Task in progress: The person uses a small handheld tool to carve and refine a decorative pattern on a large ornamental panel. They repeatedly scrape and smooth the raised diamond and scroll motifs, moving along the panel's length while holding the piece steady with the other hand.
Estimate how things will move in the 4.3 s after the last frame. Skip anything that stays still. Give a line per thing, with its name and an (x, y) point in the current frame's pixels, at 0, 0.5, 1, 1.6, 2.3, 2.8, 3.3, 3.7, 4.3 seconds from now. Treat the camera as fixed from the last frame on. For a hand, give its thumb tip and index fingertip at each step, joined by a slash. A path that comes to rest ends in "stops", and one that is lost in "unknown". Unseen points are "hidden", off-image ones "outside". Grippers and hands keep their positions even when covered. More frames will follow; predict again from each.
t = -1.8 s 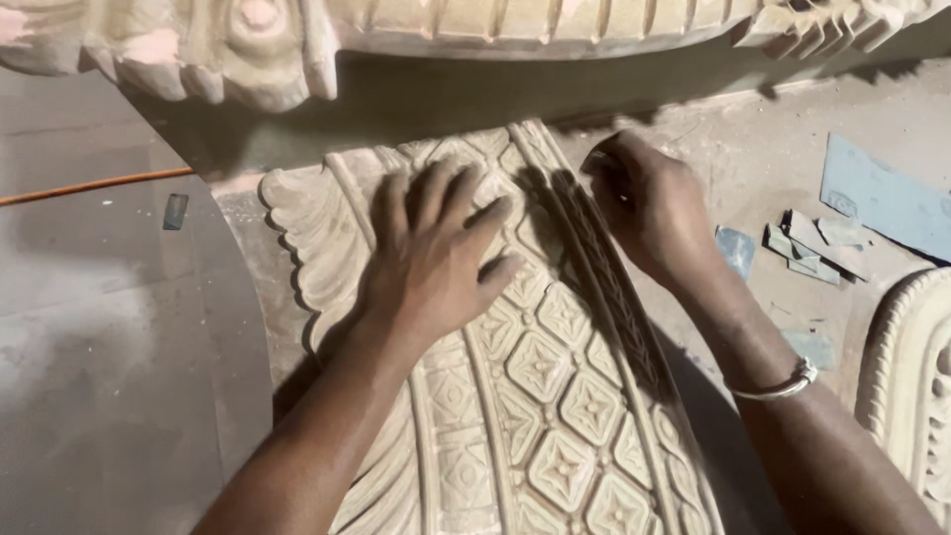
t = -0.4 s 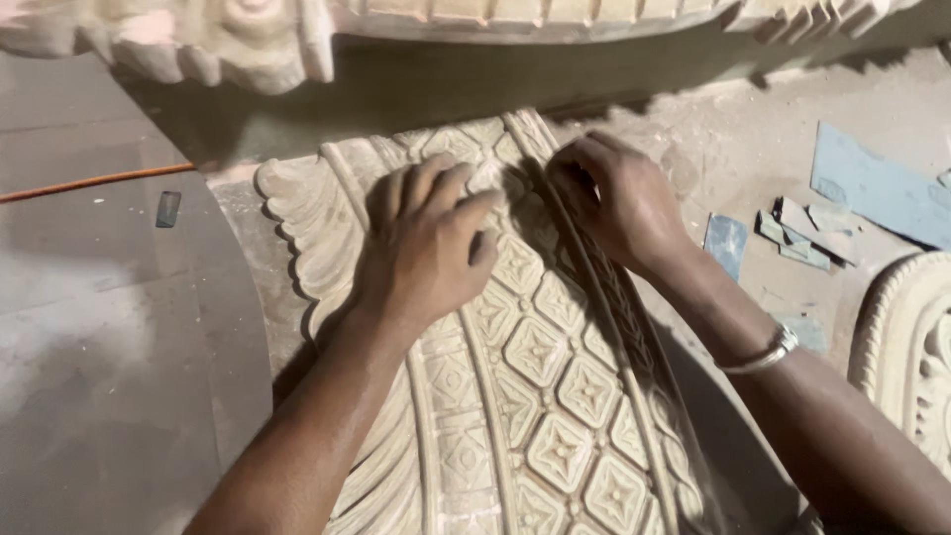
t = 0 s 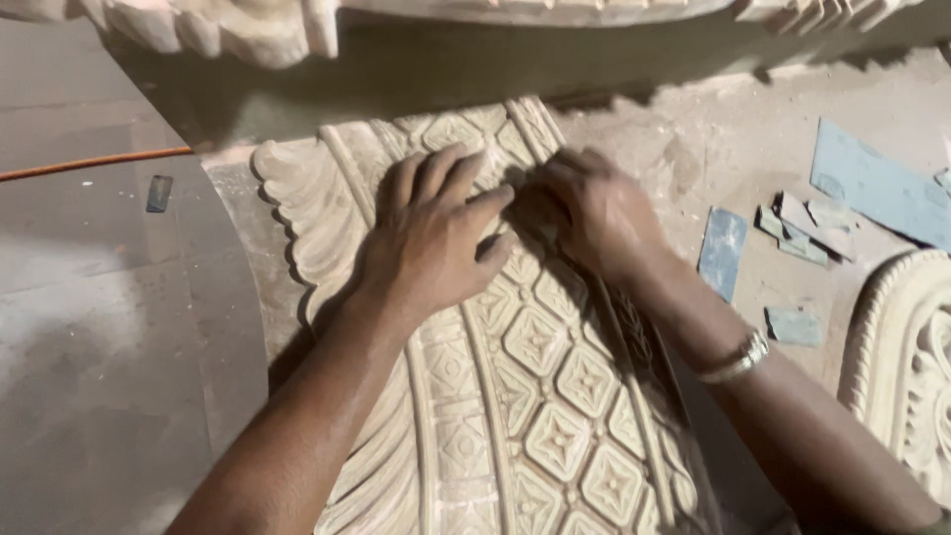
folded grey sandpaper piece: (520, 181) (516, 175) (535, 213) (546, 204) (549, 178) (527, 138) (518, 135) (510, 131) (499, 127)
left hand: (508, 245)/(500, 193) (505, 243)/(500, 186) (504, 244)/(499, 185) (511, 258)/(516, 212) (517, 256)/(516, 205) (514, 243)/(511, 194) (501, 219)/(486, 162) (503, 217)/(486, 159) (491, 206)/(452, 148)
right hand: (523, 207)/(524, 183) (530, 221)/(528, 188) (536, 232)/(526, 201) (560, 217)/(553, 199) (551, 195)/(556, 187) (542, 156)/(541, 144) (527, 139)/(522, 127) (520, 121)/(519, 112) (532, 126)/(514, 106)

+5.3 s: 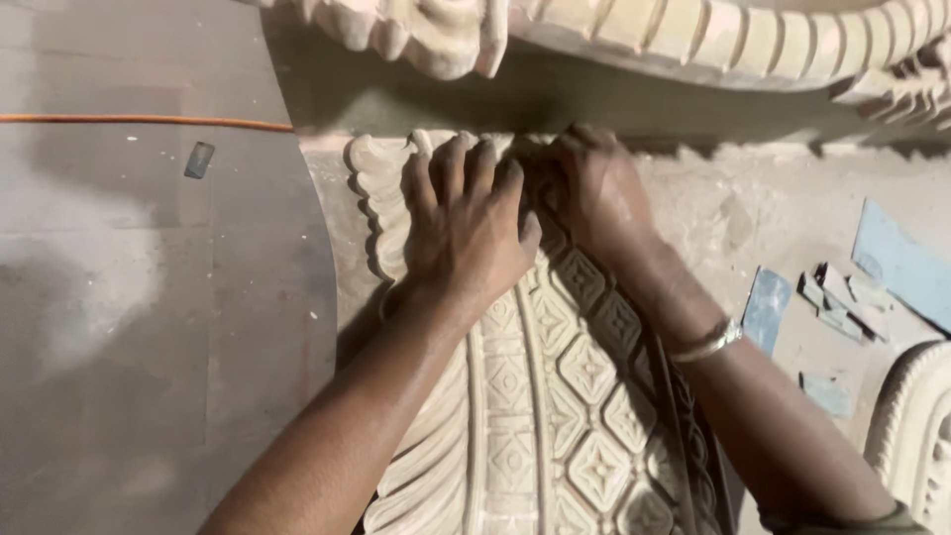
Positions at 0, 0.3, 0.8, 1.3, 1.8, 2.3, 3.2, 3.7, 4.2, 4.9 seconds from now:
left hand: (531, 219)/(510, 159) (534, 218)/(511, 152) (539, 218)/(493, 126) (539, 221)/(494, 126) (540, 211)/(493, 119) (538, 211)/(497, 123) (539, 227)/(518, 161) (533, 249)/(491, 144) (529, 249)/(487, 141) (519, 269)/(494, 141)
right hand: (546, 165)/(537, 143) (553, 167)/(545, 140) (536, 166)/(529, 142) (527, 163)/(528, 135) (526, 144)/(531, 132) (532, 150)/(540, 137) (554, 162)/(559, 143) (527, 176)/(522, 151) (518, 180)/(517, 159) (524, 199)/(523, 190)

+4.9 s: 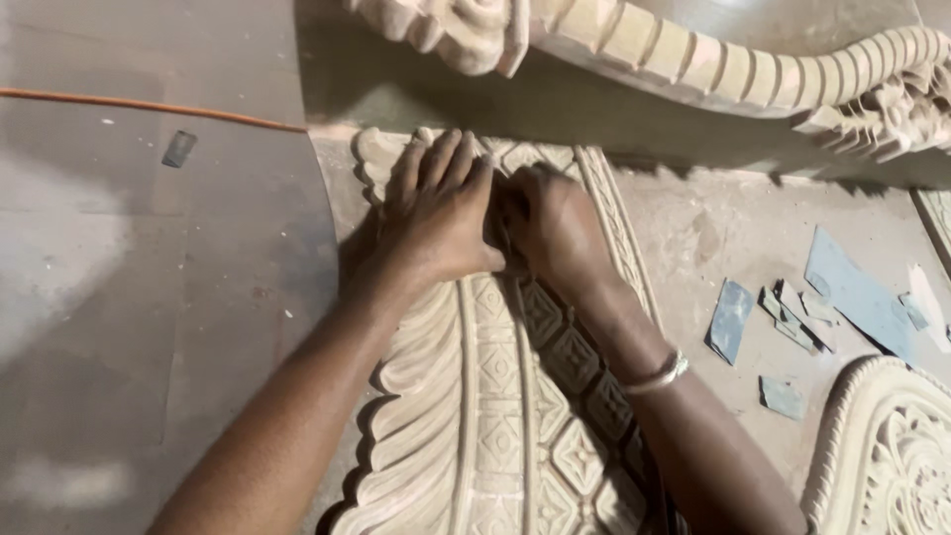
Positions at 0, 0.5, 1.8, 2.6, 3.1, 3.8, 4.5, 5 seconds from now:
left hand: (500, 269)/(482, 148) (518, 270)/(477, 135) (487, 205)/(458, 118) (488, 199)/(464, 117) (494, 201)/(470, 118) (533, 212)/(498, 145) (527, 216)/(502, 151) (524, 213)/(499, 152)
right hand: (508, 202)/(507, 194) (515, 178)/(518, 160) (496, 161)/(500, 150) (509, 159)/(503, 143) (533, 145)/(519, 126) (550, 168)/(546, 147) (550, 166)/(543, 148) (584, 170)/(584, 161)

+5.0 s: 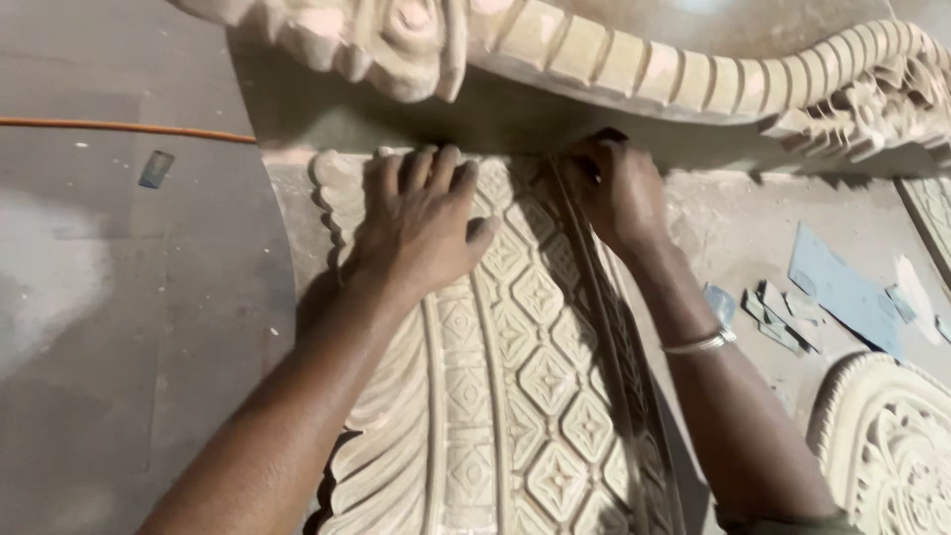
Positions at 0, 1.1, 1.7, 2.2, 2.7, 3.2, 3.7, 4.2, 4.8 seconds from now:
folded grey sandpaper piece: hidden hidden hidden hidden (545, 192) (525, 184) (504, 176) (482, 168) (554, 223)
left hand: (496, 225)/(467, 163) (498, 224)/(471, 161) (509, 233)/(491, 164) (506, 239)/(490, 170) (501, 237)/(478, 162) (503, 233)/(477, 170) (496, 227)/(463, 158) (505, 256)/(457, 154) (502, 256)/(453, 150)
right hand: (558, 174)/(558, 165) (530, 172)/(529, 155) (531, 165)/(536, 149) (560, 186)/(553, 172) (549, 197)/(544, 186) (504, 183)/(493, 158) (504, 180)/(497, 156) (495, 182)/(495, 167) (495, 193)/(486, 168)

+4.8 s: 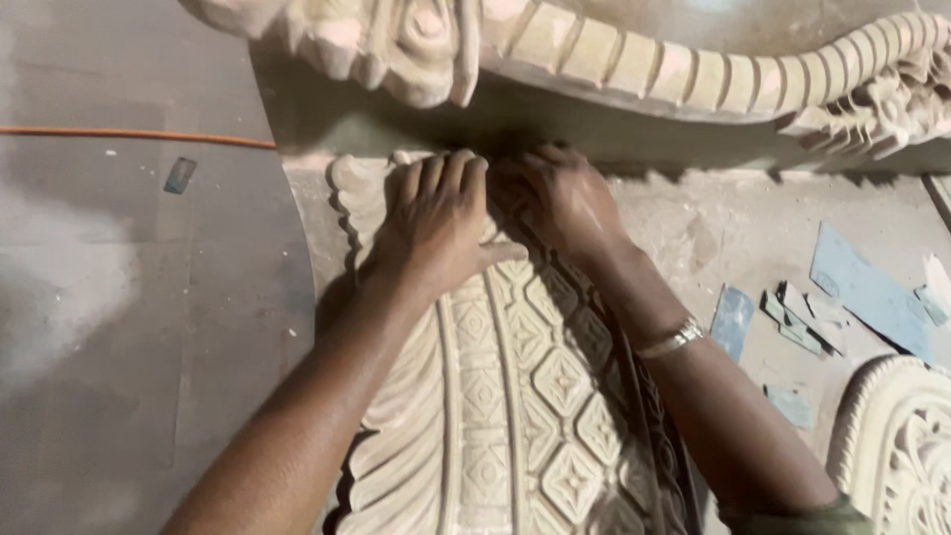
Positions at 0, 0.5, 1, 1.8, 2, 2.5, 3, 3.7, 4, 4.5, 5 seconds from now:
folded grey sandpaper piece: (572, 225) (637, 273) (744, 419) hidden hidden hidden (660, 503) outside (707, 496) (773, 434) (773, 434)
flat grey-green sandpaper piece: (788, 404) (788, 404) (788, 404) (788, 404) (788, 404) (788, 404) (788, 404) (788, 404) (788, 404) (766, 365) (787, 415)
left hand: (519, 258)/(469, 152) (528, 270)/(484, 172) (618, 471)/(599, 349) (525, 452)/(575, 416) (533, 433)/(577, 401) (537, 436)/(555, 392) (592, 501)/(616, 474) outside/(624, 524) outside outside outside
right hand: (511, 194)/(501, 169) (628, 286)/(629, 265) (727, 436)/(705, 402) (675, 443)/(661, 413) (680, 454)/(664, 417) (666, 463)/(651, 428) (682, 470)/(672, 429) outside (717, 521)/(718, 481) (774, 382)/(771, 343) (807, 425)/(776, 428)

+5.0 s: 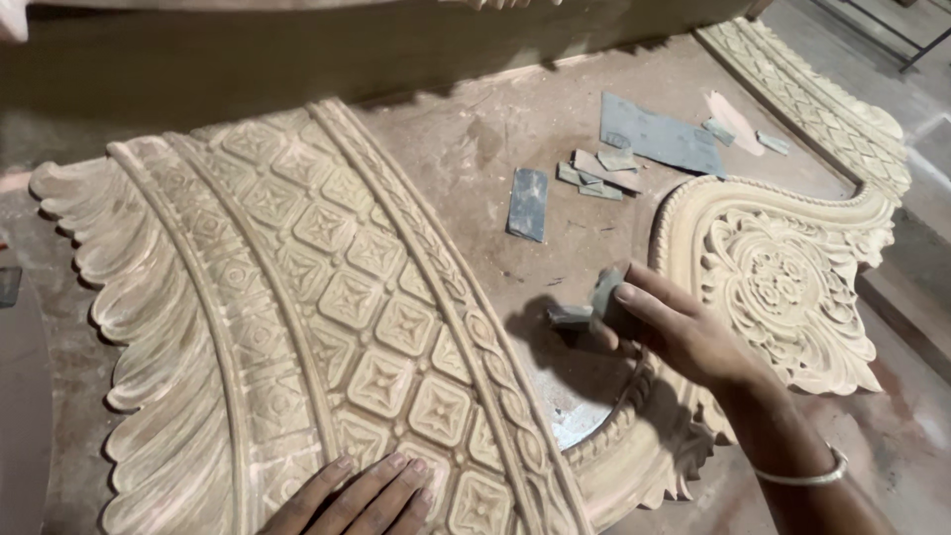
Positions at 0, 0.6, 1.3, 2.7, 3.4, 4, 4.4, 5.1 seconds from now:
flat grey-green sandpaper piece: (606, 293) (486, 474) (509, 514) hidden hidden (500, 461) (477, 470) (498, 533)
left hand: (411, 528)/(422, 483) outside/(418, 466) outside/(419, 460) outside/(412, 461) outside/(412, 462) outside/(408, 459) outside/(408, 453) outside/(407, 452)
right hand: (620, 295)/(600, 309) (498, 524)/(460, 452) outside/(467, 476) (488, 534)/(458, 465) outside/(451, 485) outside/(461, 473) outside/(454, 503) outside

